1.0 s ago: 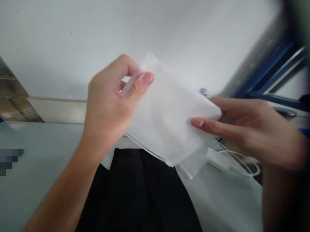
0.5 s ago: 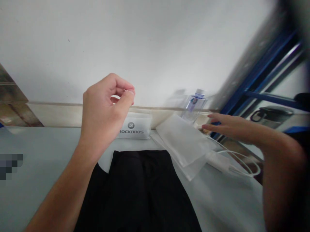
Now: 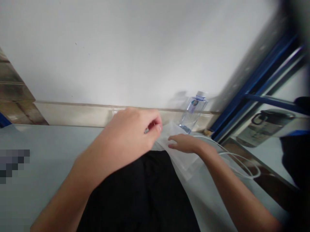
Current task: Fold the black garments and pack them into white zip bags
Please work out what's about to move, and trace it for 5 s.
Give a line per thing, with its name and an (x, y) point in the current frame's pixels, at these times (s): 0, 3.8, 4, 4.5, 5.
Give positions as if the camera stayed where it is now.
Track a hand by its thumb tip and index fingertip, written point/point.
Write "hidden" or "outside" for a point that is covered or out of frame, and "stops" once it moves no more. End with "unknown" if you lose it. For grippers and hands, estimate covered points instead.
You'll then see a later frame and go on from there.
black shorts: (140, 197) (137, 208) (135, 210) (137, 205) (138, 203)
left hand: (158, 129)/(160, 135) (120, 201)/(128, 181) (136, 192)/(141, 170) (127, 176)/(126, 162) (113, 122)/(112, 120)

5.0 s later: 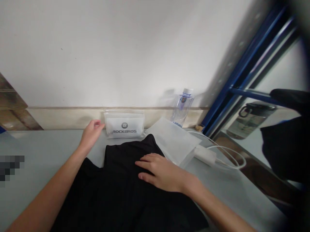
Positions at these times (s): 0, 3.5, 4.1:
white zip bag with barcode label: (124, 126) hidden (171, 148)
black shorts: hidden (126, 160) (115, 172)
left hand: (105, 123)/(103, 121) (113, 145)/(119, 146) (114, 153)/(118, 153)

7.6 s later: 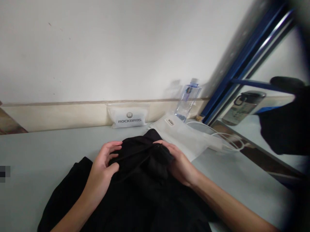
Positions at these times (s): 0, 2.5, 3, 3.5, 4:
white ROCKBROS zip bag: (129, 116) (129, 116) (129, 116) (130, 114) (144, 115)
black shorts: (143, 161) (131, 169) (137, 170) (139, 165) (139, 165)
left hand: (120, 160)/(121, 143) (59, 176)/(62, 169) (122, 143)/(121, 133) (116, 117)/(114, 117) (119, 94)/(121, 105)
right hand: (158, 146)/(153, 146) (159, 127)/(154, 127) (156, 140)/(150, 132) (156, 136)/(152, 133) (167, 112)/(165, 105)

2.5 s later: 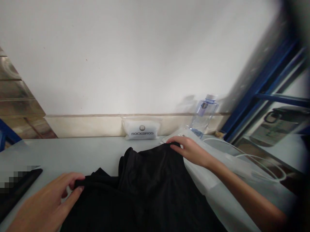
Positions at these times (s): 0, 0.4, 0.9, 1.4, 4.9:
white ROCKBROS zip bag: (141, 129) (141, 129) (142, 129) (156, 135) (206, 163)
black shorts: (143, 190) (149, 191) outside stops
left hand: (79, 186)/(81, 180) (134, 159)/(133, 147) (129, 132)/(128, 130) (134, 115)/(136, 124) (154, 215)/(164, 222)
right hand: (172, 146)/(167, 145) (168, 159)/(163, 149) (169, 155)/(164, 150) (180, 136)/(178, 127) (178, 165)/(172, 159)

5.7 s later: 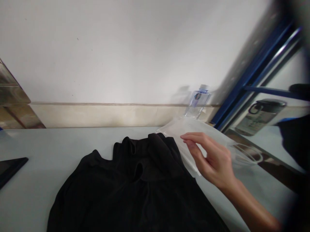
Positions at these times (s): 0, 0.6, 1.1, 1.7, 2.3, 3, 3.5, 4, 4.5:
black shorts: (153, 158) (153, 158) (152, 161) (115, 117) (95, 122) (169, 173) (99, 118) (126, 125) (136, 166)
right hand: (188, 144)/(181, 140) (171, 151)/(165, 150) (162, 163)/(157, 146) (194, 94)/(197, 113) (155, 147)/(142, 132) (169, 104)/(165, 84) (129, 176)/(125, 125) (163, 124)/(143, 126) (150, 137)/(145, 113)

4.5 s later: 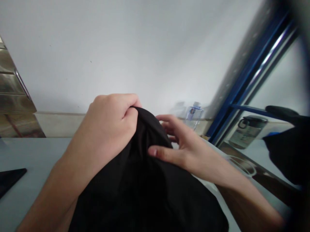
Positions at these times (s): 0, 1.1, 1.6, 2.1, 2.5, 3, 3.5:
black shorts: (145, 174) (152, 131) (149, 110) (147, 202) (143, 194) (142, 196) (139, 202)
left hand: (127, 110)/(138, 119) (110, 74)/(107, 80) (89, 113)/(91, 108) unknown
right hand: (155, 149)/(150, 127) (191, 81)/(195, 87) (227, 82)/(218, 101) (177, 192)/(165, 170) (174, 145)/(170, 140) (194, 207)/(184, 185) (179, 177)/(177, 175)

